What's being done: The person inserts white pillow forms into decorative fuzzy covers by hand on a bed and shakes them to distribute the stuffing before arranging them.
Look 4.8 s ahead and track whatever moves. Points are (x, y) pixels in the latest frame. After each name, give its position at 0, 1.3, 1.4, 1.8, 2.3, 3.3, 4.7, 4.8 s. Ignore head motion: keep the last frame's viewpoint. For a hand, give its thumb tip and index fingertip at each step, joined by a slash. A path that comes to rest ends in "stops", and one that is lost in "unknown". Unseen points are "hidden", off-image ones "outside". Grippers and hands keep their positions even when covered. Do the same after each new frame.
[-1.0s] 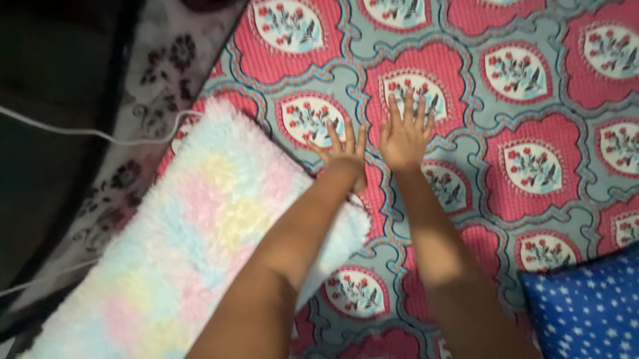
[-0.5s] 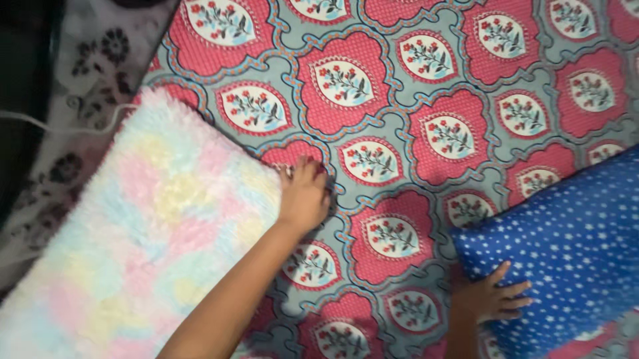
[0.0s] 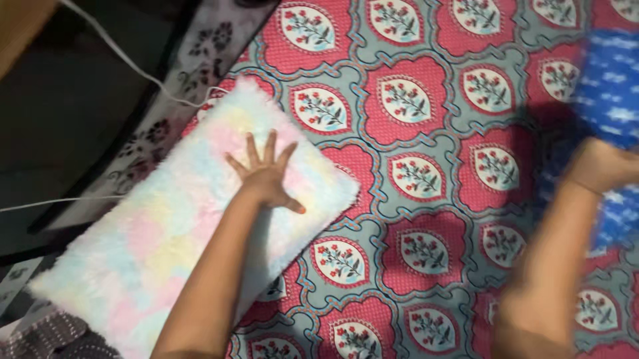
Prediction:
blue pillow with white stars: (601, 135) (329, 89) (330, 94) (360, 117) hidden hidden hidden hidden
pink and grey floral bedsheet: (429, 170) (429, 170) (429, 170) (429, 170) (429, 170) (429, 170) outside outside
left hand: (298, 216)/(291, 142) (293, 224)/(295, 156) (293, 224)/(294, 157) (315, 210)/(324, 143) (289, 275)/(281, 246) (310, 327)/(332, 286) outside outside
right hand: (562, 112)/(582, 101) (360, 96)/(390, 76) (363, 108)/(392, 101) (324, 239)/(344, 227) (336, 335)/(357, 320) (365, 241)/(387, 238) outside outside

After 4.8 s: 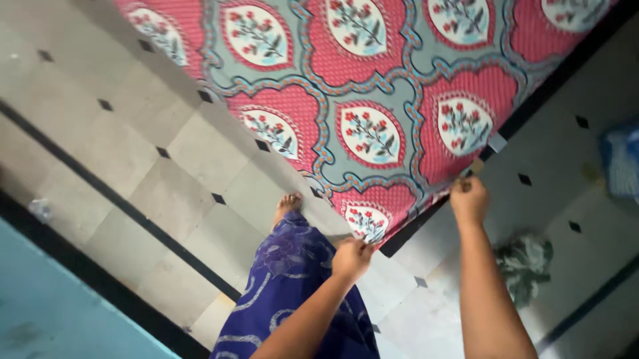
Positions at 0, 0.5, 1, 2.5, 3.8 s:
pink and grey floral bedsheet: (359, 95) outside outside outside outside
left hand: (372, 246)/(366, 252) (348, 225)/(342, 225) (321, 249)/(309, 250) outside outside
right hand: (456, 183)/(459, 185) (445, 163)/(441, 148) (472, 132)/(463, 116) outside outside

